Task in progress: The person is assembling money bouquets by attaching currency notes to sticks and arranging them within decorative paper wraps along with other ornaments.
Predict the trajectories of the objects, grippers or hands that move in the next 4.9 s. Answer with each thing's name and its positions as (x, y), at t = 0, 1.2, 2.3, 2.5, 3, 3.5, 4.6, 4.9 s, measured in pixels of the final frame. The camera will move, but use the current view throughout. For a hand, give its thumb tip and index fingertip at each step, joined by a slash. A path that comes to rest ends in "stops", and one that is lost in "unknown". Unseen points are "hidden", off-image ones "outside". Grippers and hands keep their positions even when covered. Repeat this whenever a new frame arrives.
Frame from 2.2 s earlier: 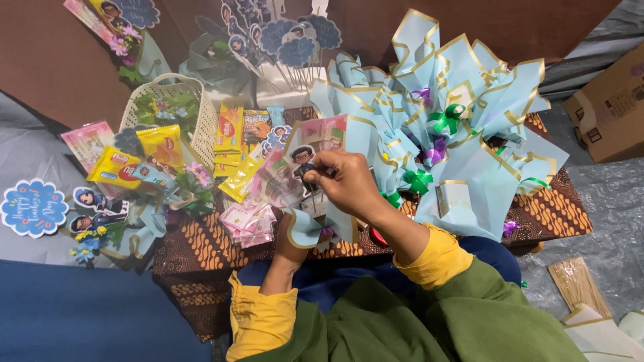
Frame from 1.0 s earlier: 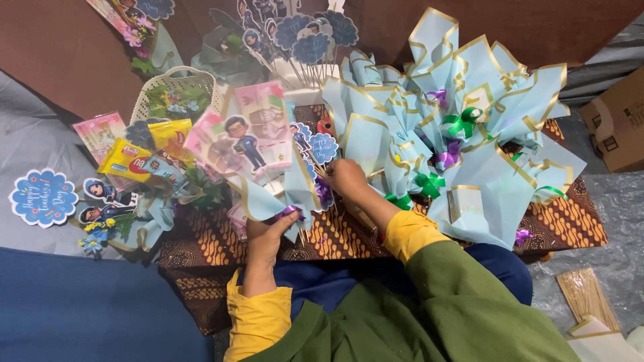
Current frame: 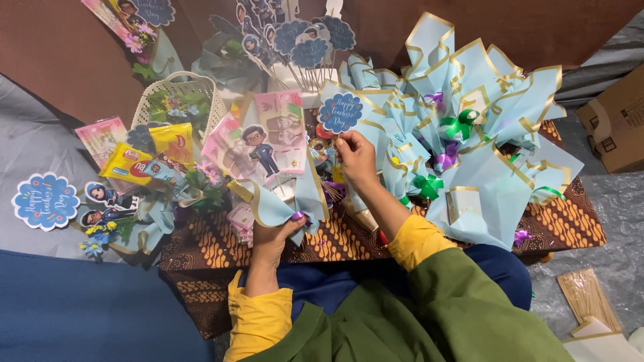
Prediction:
blue paper money bouquet with purple bow: (274, 173) (289, 179) (288, 186) (291, 187) (290, 189) (304, 191) stops
cartoon teacher topper on a stick: (262, 151) (281, 155) (277, 165) (279, 168) (278, 172) (298, 168) stops
blue Happy Teachers Day cloud topper: (340, 113) (336, 111) (320, 137) (316, 147) (317, 155) (336, 157) (335, 166) (330, 171)
left hand: (311, 223)/(291, 204) (325, 225)/(296, 200) (329, 231)/(302, 208) (312, 231)/(296, 207) (314, 234)/(298, 209) (328, 245)/(304, 213) (332, 255)/(305, 216) (321, 235)/(304, 209)
right hand: (339, 141)/(336, 139) (324, 151)/(325, 147) (311, 175)/(311, 170) (310, 185)/(310, 180) (311, 190)/(310, 186) (337, 158)/(342, 140) (331, 163)/(331, 155) (329, 167)/(329, 160)

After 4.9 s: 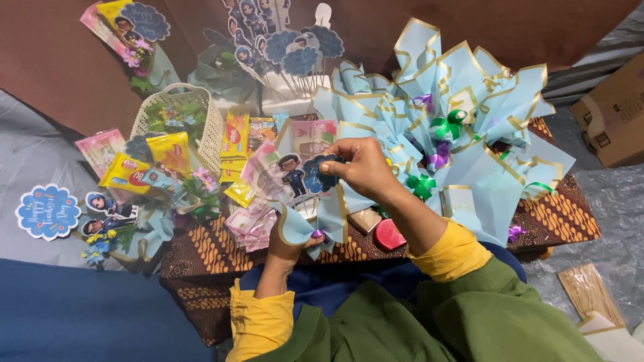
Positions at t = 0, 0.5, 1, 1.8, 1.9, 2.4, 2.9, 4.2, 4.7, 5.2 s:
blue paper money bouquet with purple bow: (300, 196) (306, 194) (303, 198) (304, 199) (303, 199) (303, 202) (293, 196) (216, 220) (277, 215) (250, 201)
cartoon teacher topper on a stick: (294, 176) (301, 171) (298, 174) (295, 185) (295, 185) (292, 191) (285, 196) (194, 225) (266, 216) (245, 202)
blue Happy Teachers Day cloud topper: (322, 173) (328, 172) hidden hidden hidden hidden (318, 175) (215, 188) (298, 188) (273, 174)
blue and yellow artificial flower sprig: hidden hidden hidden hidden hidden hidden hidden hidden (345, 54) (306, 89)
left hand: (317, 237)/(301, 212) (320, 234)/(303, 204) (334, 248)/(310, 219) (339, 244)/(305, 212) (337, 245)/(302, 211) (343, 245)/(303, 208) (319, 225)/(296, 188) (279, 249)/(256, 229) (326, 260)/(322, 245) (301, 246)/(301, 236)
right hand: (321, 169)/(321, 162) (320, 152)/(325, 130) (295, 175)/(303, 169) (292, 186)/(293, 178) (293, 185)/(294, 178) (292, 192)/(297, 185) (328, 162)/(331, 141) (292, 129)/(286, 122) (312, 98)/(315, 100) (330, 116)/(330, 117)

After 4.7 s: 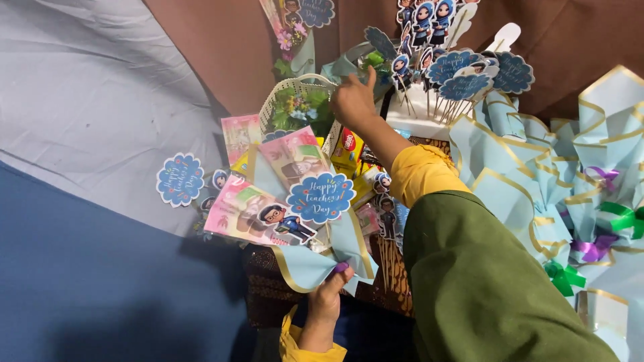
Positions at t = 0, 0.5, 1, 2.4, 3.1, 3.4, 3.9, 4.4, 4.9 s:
blue paper money bouquet with purple bow: (299, 223) (272, 206) (277, 194) (294, 188) (300, 189) (301, 189) (297, 191) stops
cartoon teacher topper on a stick: (288, 223) (267, 207) (270, 189) (292, 183) (300, 182) (300, 186) (292, 185) (288, 191) (289, 186)
blue Happy Teachers Day cloud topper: (321, 197) (295, 180) (303, 170) (316, 163) (322, 164) (325, 162) (318, 165) stops
blue and yellow artificial flower sprig: (373, 63) (334, 97) (386, 170) (353, 176) (350, 177) (333, 189) (322, 195) (315, 203) (316, 201)
left hand: (347, 272)/(343, 256) (320, 255)/(321, 245) (316, 245)/(303, 229) (332, 235)/(310, 210) (337, 233)/(313, 210) (330, 237)/(304, 208) (339, 229)/(305, 210) (311, 220)/(302, 210) (286, 216)/(301, 212)
right hand: (337, 106)/(339, 108) (356, 125)/(356, 126) (376, 206)/(375, 204) (338, 210)/(350, 181) (328, 204)/(334, 201) (316, 207)/(329, 217) (321, 216)/(328, 221) (315, 221)/(325, 229) (315, 220)/(328, 226)

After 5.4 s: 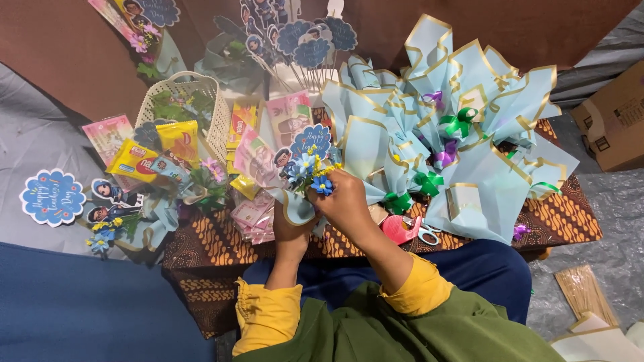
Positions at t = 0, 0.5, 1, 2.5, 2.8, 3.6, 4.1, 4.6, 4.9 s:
blue paper money bouquet with purple bow: (288, 169) (283, 171) (280, 174) (298, 176) (301, 185) (302, 196) (336, 155) (296, 171) (160, 209)
cartoon teacher topper on a stick: (285, 161) (280, 166) (277, 172) (282, 168) (283, 179) (284, 197) (325, 136) (279, 164) (134, 214)
blue Happy Teachers Day cloud topper: (311, 143) (307, 145) (304, 149) (319, 162) (320, 171) (319, 183) (358, 135) (318, 153) (179, 188)
blue and yellow artificial flower sprig: (309, 173) (305, 178) (302, 183) (305, 191) (307, 200) (309, 217) (343, 161) (309, 187) (179, 227)
left hand: (327, 216)/(292, 191) (268, 200)/(288, 198) (265, 202)/(289, 192) (323, 222)/(303, 196) (329, 223)/(305, 193) (264, 182)/(240, 156) (291, 198)/(278, 180) (320, 223)/(300, 190) (229, 248)/(204, 233)
right hand: (307, 187)/(323, 191) (300, 187)/(309, 193) (296, 191)/(307, 198) (322, 237)/(323, 207) (326, 236)/(326, 208) (334, 244)/(331, 215) (349, 215)/(352, 197) (328, 230)/(327, 203) (294, 233)/(286, 212)

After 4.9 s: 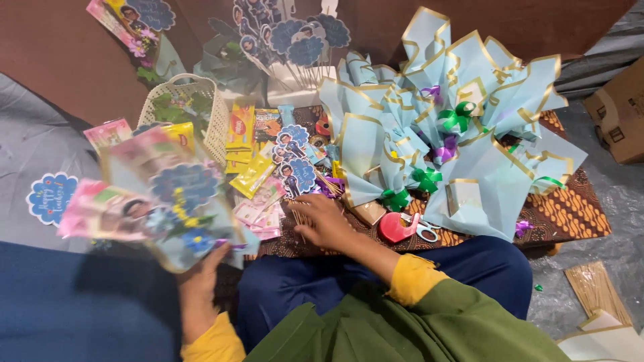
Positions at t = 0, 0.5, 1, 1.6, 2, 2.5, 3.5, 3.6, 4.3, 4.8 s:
blue paper money bouquet with purple bow: (166, 206) (158, 220) (170, 203) (174, 206) (176, 201) (168, 198) stops
cartoon teacher topper on a stick: (141, 210) (136, 224) (158, 204) (165, 213) (165, 209) (160, 207) stops
blue Happy Teachers Day cloud topper: (184, 185) (169, 199) (190, 183) (190, 188) (192, 185) (186, 183) stops
blue and yellow artificial flower sprig: (184, 223) (174, 227) (189, 212) stops
empty blue paper wrap with green bow: (364, 158) (364, 158) (364, 158) (364, 158) (364, 158) (364, 158) (428, 120) (439, 120) (410, 145) (410, 145)
left hand: (234, 244)/(209, 230) (215, 249)/(188, 239) (219, 231)/(194, 224) (229, 230)/(203, 225) (226, 241)/(205, 243) (236, 251)/(236, 250) (362, 213)/(362, 207) (363, 216)/(360, 209) (324, 207)/(318, 199) (306, 222)/(291, 179)
right hand: (297, 229)/(289, 208) (263, 234)/(255, 231) (275, 226)/(270, 223) (277, 225)/(275, 223) (276, 227)/(272, 224) (379, 166)/(380, 155) (453, 139)/(464, 140) (461, 135)/(472, 136) (336, 172)/(334, 156) (350, 154)/(354, 154)

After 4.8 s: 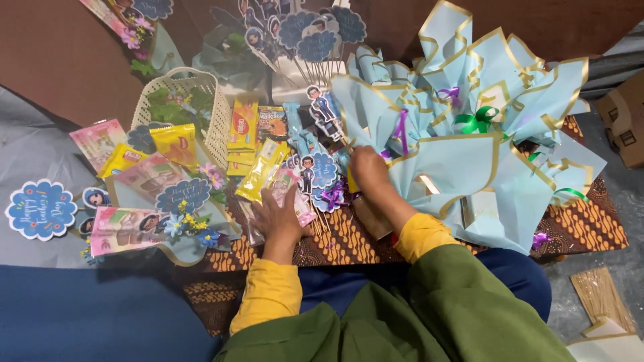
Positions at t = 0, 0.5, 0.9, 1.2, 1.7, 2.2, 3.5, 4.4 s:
cartoon teacher topper on a stick: (324, 112) (325, 115) (319, 129) (319, 129) (319, 129) (319, 129) hidden hidden
empty blue paper wrap with purple ribbon: (370, 113) (370, 113) (370, 113) (370, 113) (370, 113) (370, 113) (370, 113) (396, 88)
pink banknote in clear sleeve: (282, 185) (265, 174) (261, 170) (262, 168) (259, 167) (262, 168) (290, 175) (287, 184)
long yellow snack packet: (262, 169) (251, 168) (247, 170) (250, 162) (245, 169) (247, 170) (264, 169) (264, 169)
blue Happy Teachers Day cloud topper: (322, 169) (322, 169) (322, 169) (321, 171) (317, 170) (317, 170) (315, 123) (321, 122)
left hand: (309, 231)/(293, 185) (266, 198)/(254, 175) (260, 195)/(249, 173) (259, 194)/(249, 171) (260, 194)/(249, 171) (264, 195)/(252, 170) (326, 189)/(300, 172) (356, 186)/(352, 172)
right hand: (354, 158)/(358, 159) (359, 157)/(363, 156) (327, 184)/(331, 173) (322, 203)/(331, 202) (289, 235)/(304, 222) (325, 212)/(329, 206) (330, 190)/(325, 162) (361, 136)/(367, 137)

